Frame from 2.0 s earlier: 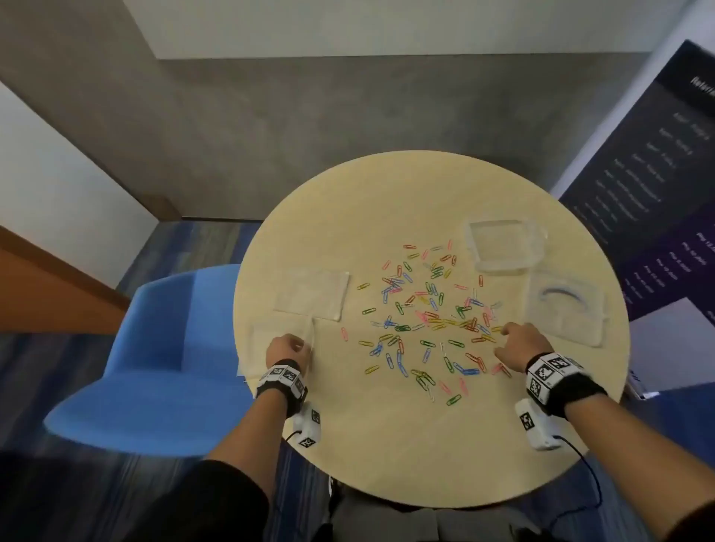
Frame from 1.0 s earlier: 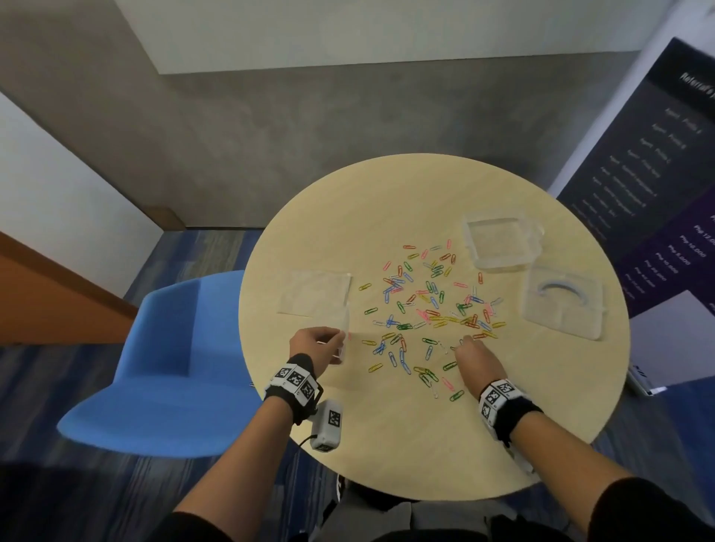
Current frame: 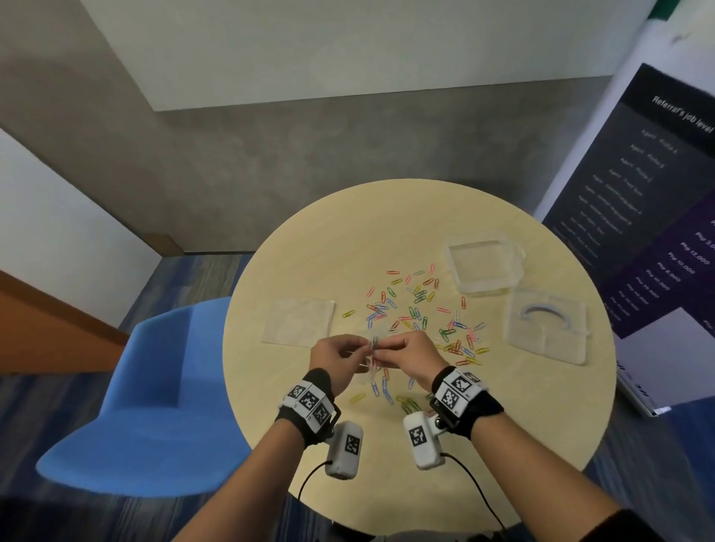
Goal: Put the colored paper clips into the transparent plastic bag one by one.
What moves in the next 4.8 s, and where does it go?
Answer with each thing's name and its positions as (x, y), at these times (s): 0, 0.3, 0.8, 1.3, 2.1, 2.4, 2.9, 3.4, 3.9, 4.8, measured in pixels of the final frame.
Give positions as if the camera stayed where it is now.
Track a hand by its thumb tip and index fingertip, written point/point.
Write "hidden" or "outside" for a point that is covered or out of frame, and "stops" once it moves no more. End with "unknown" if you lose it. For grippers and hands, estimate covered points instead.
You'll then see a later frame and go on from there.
transparent plastic bag: (373, 363) (378, 343) (369, 339) (329, 336) (318, 333) (337, 335) (387, 345) (376, 345) (303, 337) (322, 350)
left hand: (367, 348)/(368, 348) (374, 345)/(374, 348) (365, 344)/(365, 345) (317, 339)/(316, 337) (308, 335)/(308, 333) (330, 335)/(331, 334) (377, 337)/(379, 337) (366, 333)/(369, 334) (294, 338)/(296, 338) (314, 350)/(315, 349)
right hand: (375, 354)/(372, 346) (379, 350)/(374, 343) (377, 346)/(369, 343) (428, 426)/(449, 372) (423, 377)/(416, 382) (430, 360)/(428, 360) (392, 317)/(391, 311) (374, 332)/(375, 322) (350, 402)/(338, 376) (392, 388)/(390, 389)

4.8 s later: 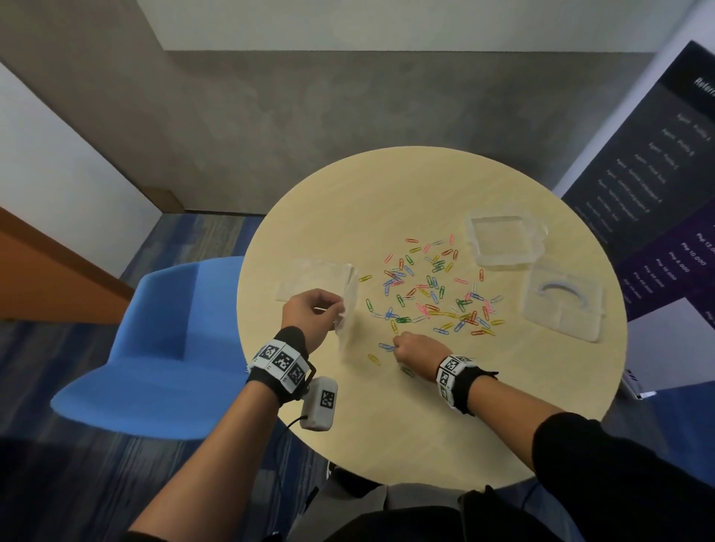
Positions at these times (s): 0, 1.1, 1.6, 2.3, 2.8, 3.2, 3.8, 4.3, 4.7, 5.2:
transparent plastic bag: (347, 307) (379, 302) (322, 293) (338, 307) (334, 315) (350, 316) (386, 320) (373, 310) (353, 311) (357, 317)
left hand: (339, 307)/(340, 306) (370, 295)/(373, 296) (299, 289)/(302, 287) (316, 303)/(319, 299) (323, 307)/(326, 304) (341, 308)/(344, 306) (381, 301)/(382, 301) (358, 299)/(363, 298) (332, 307)/(337, 306) (336, 312)/(341, 310)
right hand: (408, 351)/(406, 352) (378, 303)/(373, 293) (360, 309)/(352, 306) (410, 366)/(406, 332) (400, 346)/(401, 343) (409, 341)/(409, 341) (387, 294)/(388, 290) (400, 295)/(389, 290) (404, 373)/(392, 355) (435, 364)/(417, 347)

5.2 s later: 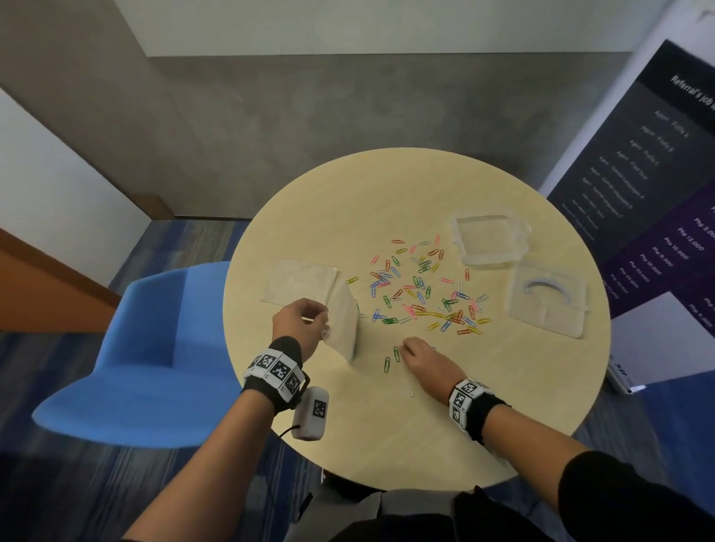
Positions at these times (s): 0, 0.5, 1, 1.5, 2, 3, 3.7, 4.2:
transparent plastic bag: (342, 320) (346, 320) (350, 325) (373, 324) (375, 319) (367, 317) (390, 336) (395, 318)
left hand: (320, 315)/(325, 313) (329, 310)/(333, 311) (338, 315)/(342, 315) (372, 310)/(375, 310) (364, 304)/(369, 305) (354, 309)/(359, 309) (389, 314)/(394, 315) (381, 304)/(385, 303)
right hand: (422, 364)/(404, 347) (394, 375)/(384, 353) (412, 355)/(407, 354) (384, 312)/(383, 304) (446, 291)/(449, 278) (459, 312)/(459, 311) (398, 320)/(391, 320) (415, 302)/(406, 299)

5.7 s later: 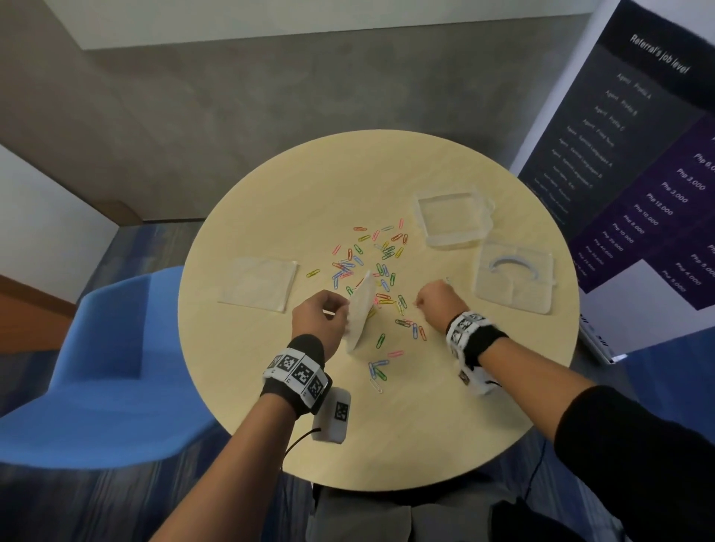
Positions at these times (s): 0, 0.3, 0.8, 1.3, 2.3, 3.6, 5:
transparent plastic bag: (360, 312) (357, 314) (358, 322) (350, 325) (333, 307) (351, 309) (322, 307)
left hand: (344, 306)/(349, 305) (342, 306)/(346, 305) (340, 309)/(344, 309) (345, 307)/(347, 306) (322, 300)/(324, 299) (345, 304)/(347, 303) (305, 305)/(307, 303)
right hand: (421, 303)/(422, 306) (419, 277)/(417, 274) (373, 307)/(359, 300) (359, 312)/(350, 305) (430, 298)/(433, 277) (397, 272)/(399, 266) (409, 338)/(430, 310)

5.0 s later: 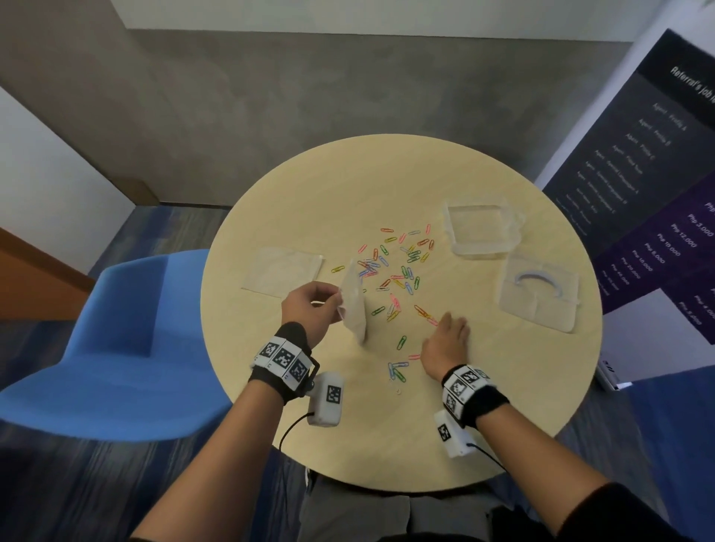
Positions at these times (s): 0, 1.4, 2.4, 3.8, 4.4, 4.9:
transparent plastic bag: (353, 302) (363, 316) (362, 319) (366, 322) (381, 322) (382, 319)
bunch of blue and green paper clips: (398, 371) (398, 371) (398, 371) (425, 319) (389, 300) (386, 300)
left hand: (337, 298)/(338, 297) (355, 307)/(357, 308) (348, 310)/(352, 309) (354, 316)/(356, 315) (372, 305)/(375, 305) (375, 300)/(380, 300)
right hand: (430, 342)/(453, 316) (400, 292)/(400, 283) (424, 344)/(440, 322) (424, 318)/(423, 312) (390, 299)/(387, 291) (393, 302)/(380, 297)

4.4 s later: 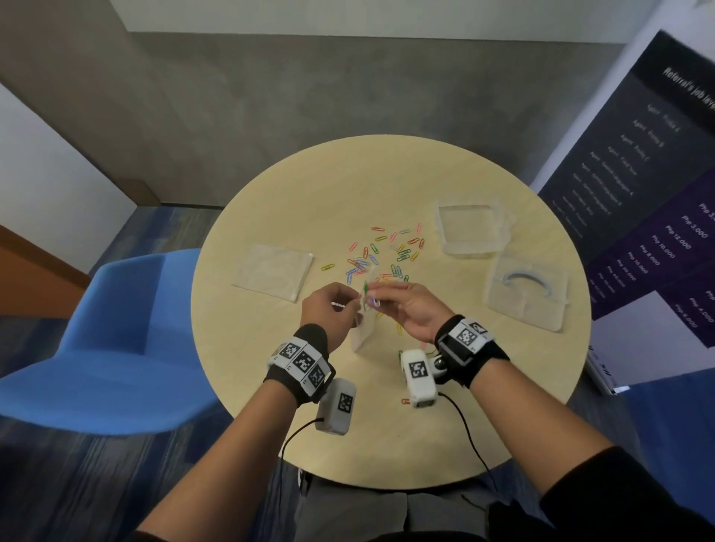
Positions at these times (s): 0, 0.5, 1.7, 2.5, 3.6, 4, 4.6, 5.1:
transparent plastic bag: (364, 318) (365, 316) (343, 305) (345, 308) (365, 319) (359, 311) (348, 311) (341, 315)
left hand: (356, 302)/(358, 301) (359, 296)/(363, 296) (324, 300)/(328, 298) (327, 304)/(330, 304) (352, 306)/(358, 304) (346, 304)/(350, 303) (332, 305)/(335, 304) (322, 311)/(326, 310)
right hand: (373, 295)/(370, 288) (377, 299)/(364, 293) (391, 333)/(376, 310) (402, 355)/(400, 358) (372, 308)/(364, 296) (410, 307)/(420, 287) (390, 327)/(385, 326) (395, 298)/(398, 300)

